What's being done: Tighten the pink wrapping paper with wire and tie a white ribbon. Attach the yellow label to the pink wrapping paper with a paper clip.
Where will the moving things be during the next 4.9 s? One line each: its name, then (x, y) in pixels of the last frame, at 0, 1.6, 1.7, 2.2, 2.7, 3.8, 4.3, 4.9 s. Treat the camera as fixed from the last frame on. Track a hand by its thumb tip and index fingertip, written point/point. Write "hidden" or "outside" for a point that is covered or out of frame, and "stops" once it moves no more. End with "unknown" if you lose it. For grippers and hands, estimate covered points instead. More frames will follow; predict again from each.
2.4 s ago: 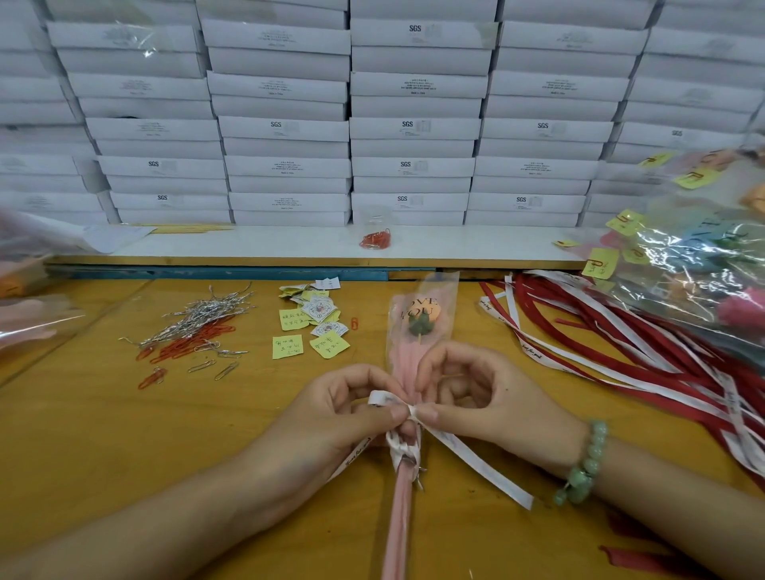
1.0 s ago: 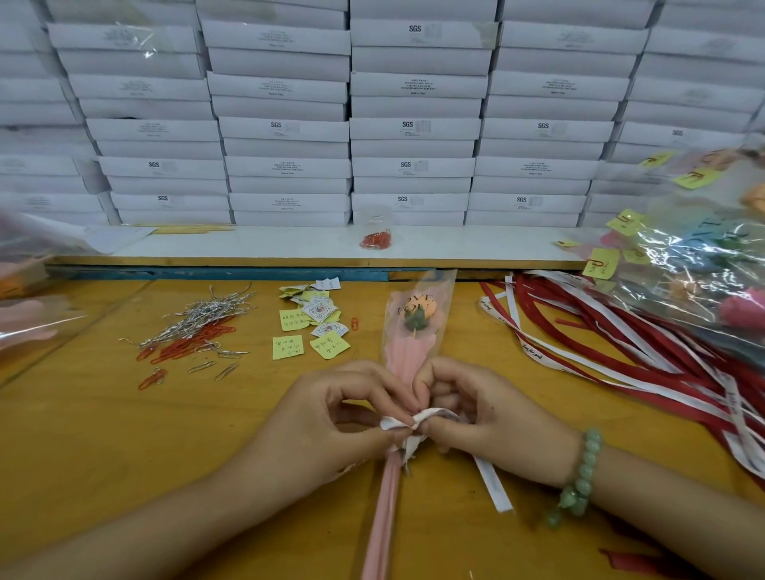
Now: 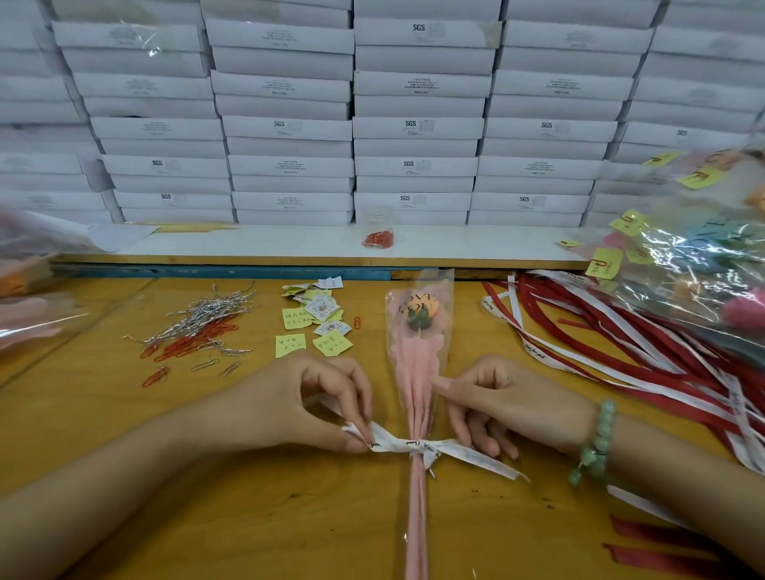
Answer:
orange rose in pink wrapping: (417, 395) hidden (457, 471) (453, 477) (418, 477) (410, 474) (412, 472) (407, 477)
yellow label: (290, 344) (290, 344) (292, 345) (299, 345) hidden (387, 342) (400, 333) (394, 345)

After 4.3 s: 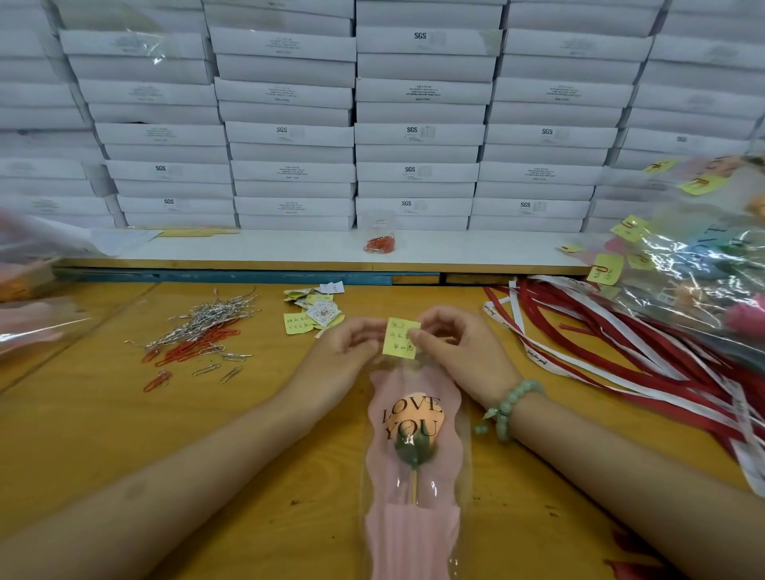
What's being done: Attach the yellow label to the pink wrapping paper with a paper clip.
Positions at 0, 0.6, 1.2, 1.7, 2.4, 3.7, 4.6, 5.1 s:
orange rose in pink wrapping: (414, 478) (408, 483) (397, 492) (397, 491) (404, 489) (397, 486) stops
yellow label: (402, 338) (398, 352) (397, 378) (398, 385) (397, 372) (388, 361) stops
red paper clip: hidden hidden hidden hidden (417, 349) (415, 322) (397, 335) (395, 340)
left hand: (376, 339)/(397, 321) (381, 346)/(393, 330) (393, 356)/(405, 356) (393, 364)/(407, 366) (397, 351)/(404, 349) (389, 342)/(394, 340) stops
right hand: (408, 329)/(410, 332) (404, 334)/(406, 345) (418, 316)/(396, 319) (356, 319)/(343, 322) (425, 345)/(419, 343) (419, 325)/(407, 304) (401, 325)/(394, 325) (397, 331)/(387, 329)

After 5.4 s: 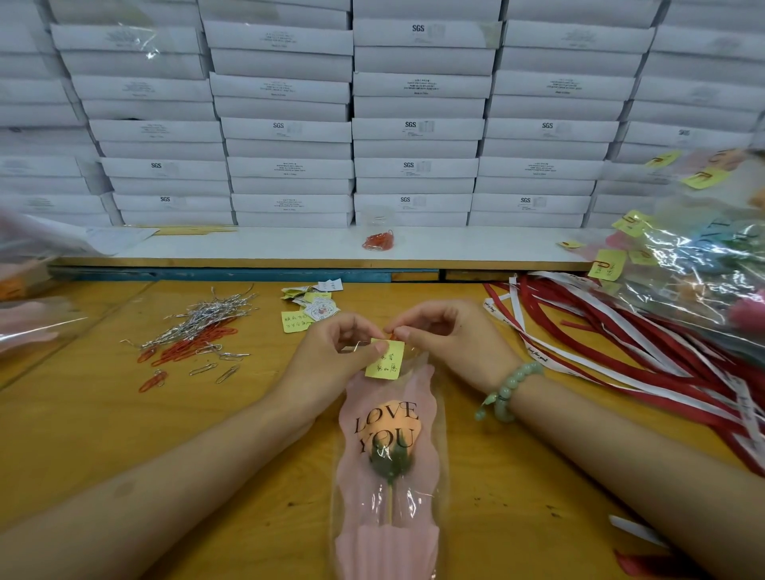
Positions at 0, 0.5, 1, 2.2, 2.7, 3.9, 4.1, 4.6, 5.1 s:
red paper clip: (392, 336) (396, 337) (404, 330) (392, 344) (384, 346) (390, 337) (406, 322) (390, 339) (387, 342)
left hand: (389, 342)/(388, 337) (392, 347)/(389, 339) (394, 348)/(390, 340) (386, 342)/(385, 334) (376, 333)/(380, 317) (383, 345)/(382, 340) (388, 350)/(386, 345) (385, 349)/(381, 338) (382, 348)/(378, 335)
right hand: (396, 329)/(386, 327) (398, 321)/(391, 318) (405, 317)/(402, 313) (391, 335)/(386, 329) (424, 291)/(412, 292) (388, 325)/(388, 326) (406, 306)/(405, 307) (388, 324)/(387, 324) (385, 328)/(387, 329)

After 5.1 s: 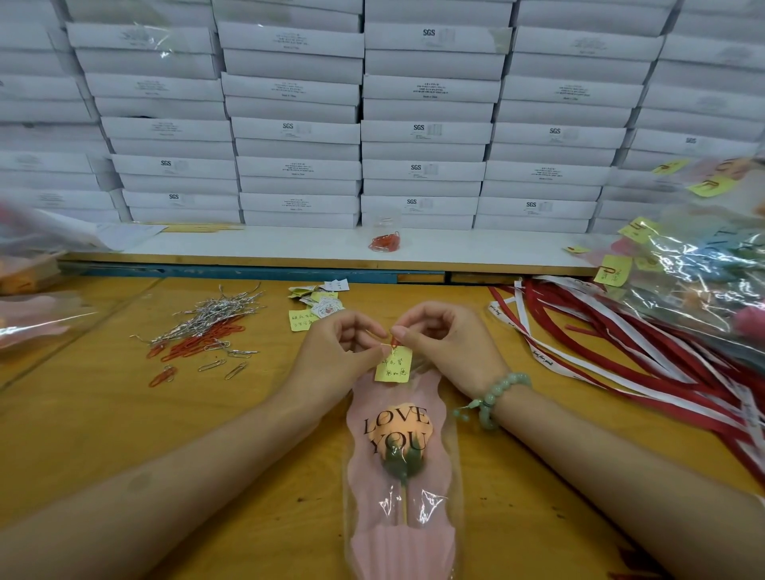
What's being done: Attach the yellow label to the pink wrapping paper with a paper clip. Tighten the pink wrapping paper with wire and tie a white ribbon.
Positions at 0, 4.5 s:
left hand: (389, 348)/(385, 335) (380, 355)/(402, 351)
right hand: (392, 328)/(395, 329) (644, 185)/(612, 214)

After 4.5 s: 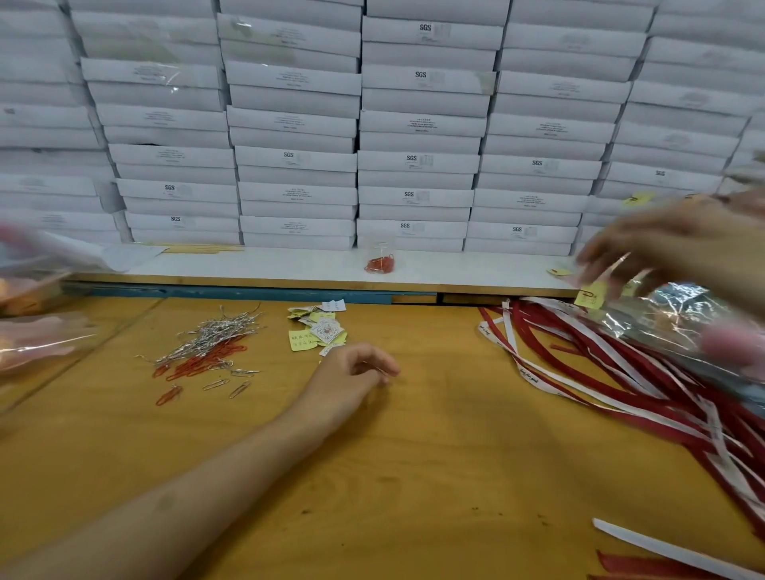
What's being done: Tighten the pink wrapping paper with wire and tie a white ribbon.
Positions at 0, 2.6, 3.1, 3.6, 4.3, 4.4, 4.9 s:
pink-wrapped rose with white sticker: hidden hidden hidden (267, 316) (415, 414) (421, 419) (426, 416)
right hand: (610, 224)/(583, 248) (472, 383)/(459, 400) (472, 384)/(458, 401) (472, 385)/(458, 402) (455, 392)/(434, 420) (443, 413)/(422, 422) (443, 423)/(419, 408)

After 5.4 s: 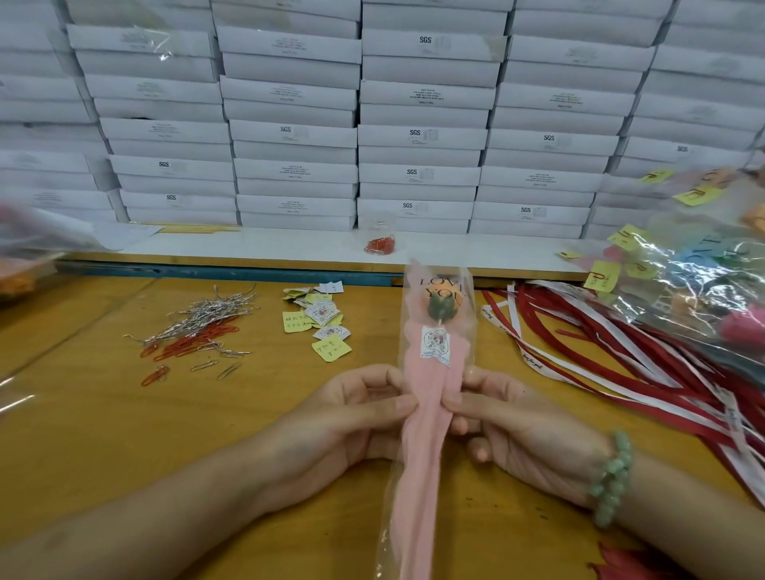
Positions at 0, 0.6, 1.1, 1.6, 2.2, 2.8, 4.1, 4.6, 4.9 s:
left hand: (418, 409)/(419, 403) (428, 406)/(430, 412) (433, 435)/(434, 425) (437, 433)/(445, 409) (427, 430)/(440, 390) (433, 435)/(439, 392) (434, 431)/(429, 406) (437, 431)/(401, 387) (369, 337)/(359, 317)
right hand: (442, 404)/(417, 390) (434, 419)/(417, 403) (436, 427)/(411, 409) (432, 427)/(410, 408) (444, 439)/(414, 428) (433, 442)/(403, 404) (429, 432)/(398, 393) (438, 430)/(423, 401) (433, 441)/(425, 405)

